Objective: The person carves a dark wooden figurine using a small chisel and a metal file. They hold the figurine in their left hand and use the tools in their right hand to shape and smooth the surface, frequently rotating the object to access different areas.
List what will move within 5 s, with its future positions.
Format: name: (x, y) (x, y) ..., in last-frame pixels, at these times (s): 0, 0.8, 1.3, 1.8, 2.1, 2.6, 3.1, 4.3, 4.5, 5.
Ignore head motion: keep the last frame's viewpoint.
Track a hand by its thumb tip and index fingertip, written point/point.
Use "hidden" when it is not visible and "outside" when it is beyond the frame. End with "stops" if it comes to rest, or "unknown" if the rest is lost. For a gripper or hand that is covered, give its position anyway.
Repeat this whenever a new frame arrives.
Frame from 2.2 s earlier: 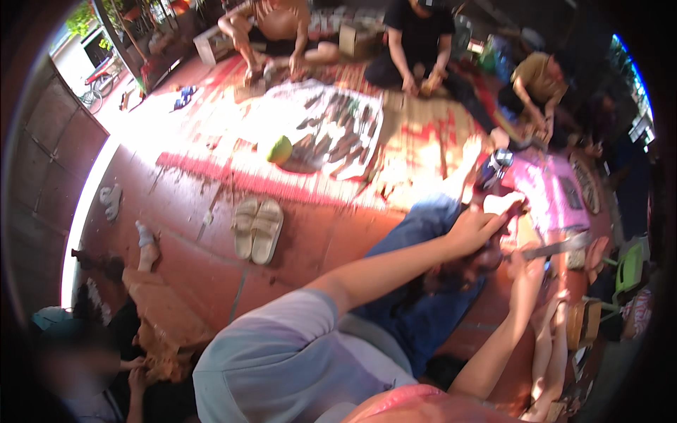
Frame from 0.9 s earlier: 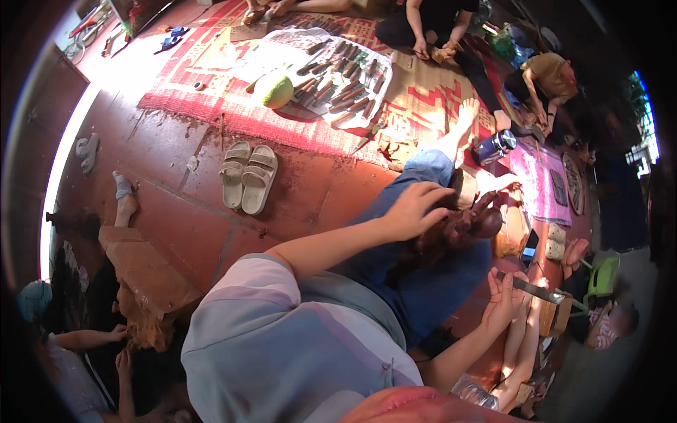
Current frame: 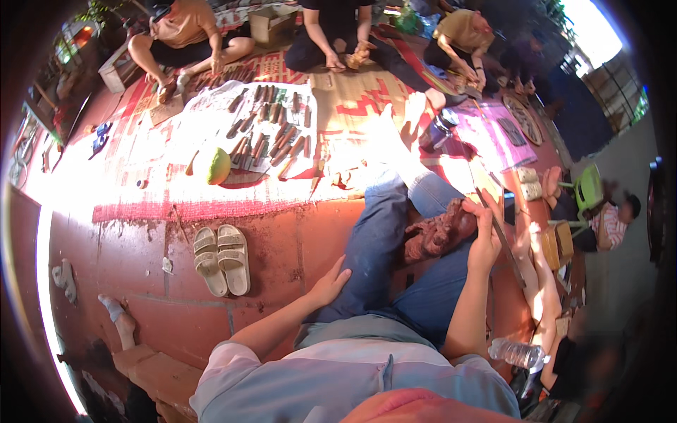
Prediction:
dark wooden figurine: (440, 232) (436, 215) (416, 222) (380, 229) (391, 225) (392, 234) (392, 234) (399, 218) (394, 219) (402, 220)
flat metal file: (500, 235) (481, 208) (451, 192) (408, 189) (432, 194) (496, 234) (496, 230) (451, 204) (445, 210) (463, 234)
left hand: (350, 271)/(343, 255) (445, 229)/(433, 190) (421, 233)/(400, 198) (383, 231)/(368, 204) (343, 197)/(354, 184) (410, 120)/(402, 93) (371, 104)/(355, 92) (376, 206)/(378, 190) stops
right hand: (490, 210)/(480, 194) (466, 180)/(456, 166) (421, 175)/(409, 164) (378, 178)/(367, 174) (411, 183)/(398, 174) (495, 223)/(489, 208) (495, 220)/(488, 204) (420, 204)/(421, 201) (414, 206)/(414, 204) (450, 224)/(447, 216)

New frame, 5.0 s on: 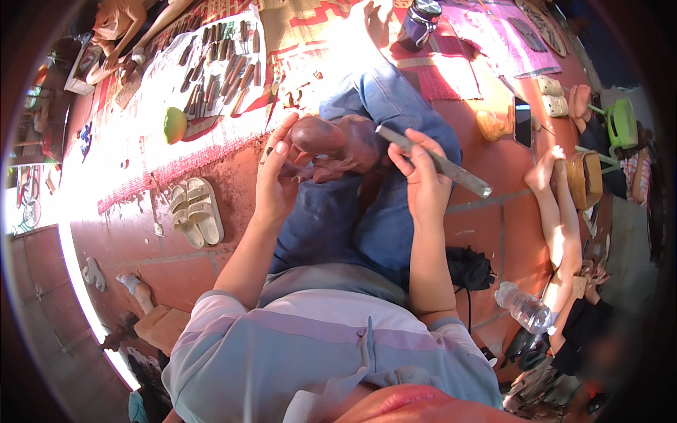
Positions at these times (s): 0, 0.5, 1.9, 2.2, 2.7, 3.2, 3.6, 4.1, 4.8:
flat metal file: (434, 161) (403, 155) (395, 169) (398, 168) (406, 182) (400, 169) (410, 156) (399, 146) (413, 141)
left hand: (280, 142)/(295, 117) (277, 143)/(290, 118) (377, 225)/(378, 178) (377, 219)/(374, 169) (276, 104)/(287, 97) (298, 117)/(311, 115) stops
right hand: (410, 147)/(408, 134) (375, 146)/(382, 146) (369, 155)/(375, 153) (366, 153)/(371, 154) (377, 167)/(390, 164) (365, 160)/(380, 163) (369, 153)/(383, 156) (361, 150)/(377, 150) (374, 145)/(384, 142)

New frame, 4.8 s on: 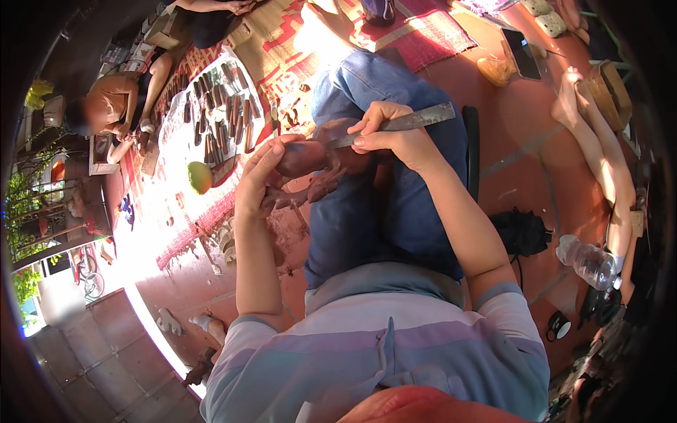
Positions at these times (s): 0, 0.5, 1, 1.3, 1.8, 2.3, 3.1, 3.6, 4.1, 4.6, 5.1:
dark wooden figurine: (315, 164) (317, 161) (331, 159) (355, 167) (363, 161) (364, 164) (341, 174) (334, 178) stops
flat metal file: (394, 125) (391, 153) (413, 138) (425, 120) (432, 102) (429, 112) (421, 143) (401, 117) (398, 113) (387, 117) (401, 125)
left hand: (278, 145)/(296, 138) (281, 144)/(299, 137) (308, 129)/(323, 120) (345, 144)/(339, 120) (346, 141)/(339, 116) (347, 145)/(346, 120) (286, 185)/(322, 167) (290, 181)/(300, 166) stops
right hand: (356, 144)/(365, 138) (355, 164)/(366, 163) (381, 142)/(393, 137) (398, 128)/(406, 120) (398, 107)/(398, 100) (401, 119)/(405, 109) (389, 143)/(388, 133) (363, 137)/(364, 132) (359, 129)/(362, 123) (356, 132)/(359, 126) (358, 142)/(363, 136)

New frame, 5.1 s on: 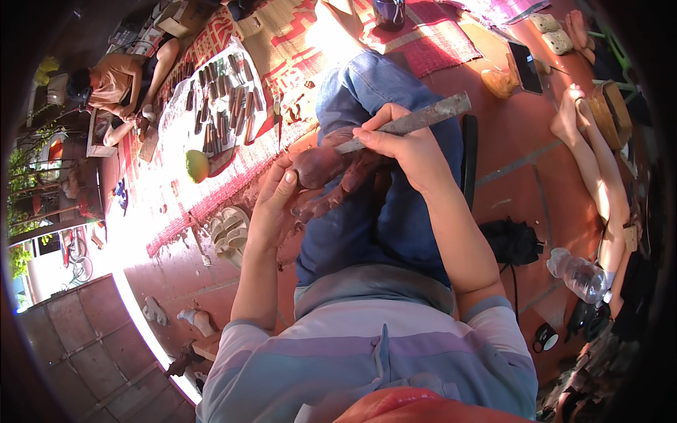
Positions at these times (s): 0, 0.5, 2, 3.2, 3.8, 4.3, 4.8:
flat metal file: (404, 124) (413, 134) (412, 132) (406, 132) (409, 125) (403, 126) (401, 133)
left hand: (287, 168)/(302, 156) (287, 169)/(302, 151) (283, 167)/(302, 150) (288, 166)/(307, 150) (289, 165)/(308, 149) (303, 162)/(310, 140) (300, 159)/(315, 144)

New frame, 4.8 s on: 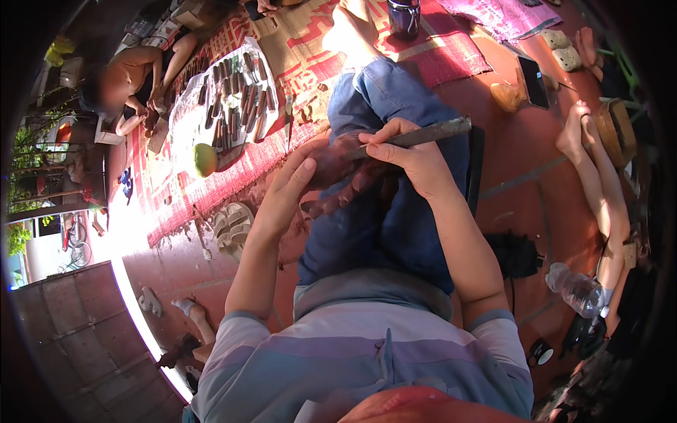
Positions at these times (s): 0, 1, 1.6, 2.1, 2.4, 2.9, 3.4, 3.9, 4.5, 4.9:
flat metal file: (410, 139) (422, 139) (420, 145) (425, 143) (420, 146) (413, 135) (413, 135) (417, 136) (409, 126) (414, 133)

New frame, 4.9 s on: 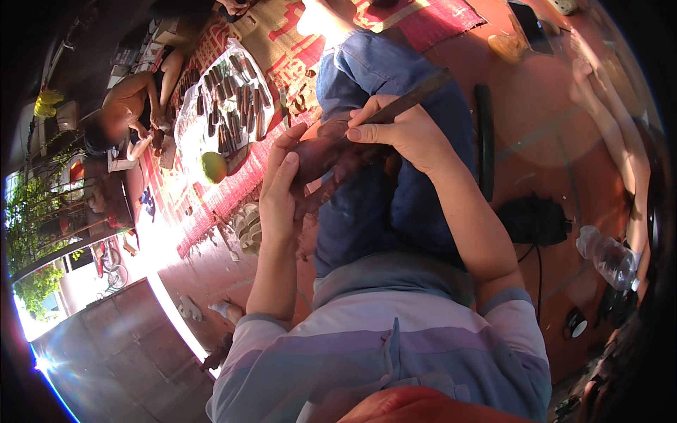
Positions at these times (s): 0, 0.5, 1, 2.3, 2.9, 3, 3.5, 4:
dark wooden figurine: (328, 159) (332, 158) (336, 158) (331, 156) (335, 154) (337, 153) (348, 147) (332, 157)
flat metal file: (400, 106) (396, 94) (392, 90) (394, 104) (420, 96) (425, 97) (460, 101) (435, 111)
left hand: (294, 154)/(305, 129) (295, 153)/(305, 128) (296, 153)/(306, 124) (295, 152)/(302, 126) (316, 160)/(313, 128) (320, 161)/(317, 129) (311, 119)/(312, 118) (292, 212)/(294, 146)
right hand: (352, 128)/(358, 122) (359, 129)/(363, 119) (361, 120)/(366, 114) (353, 130)/(358, 123) (392, 96)/(393, 95) (400, 96)/(401, 94) (442, 96)/(440, 89) (404, 111)/(404, 105)

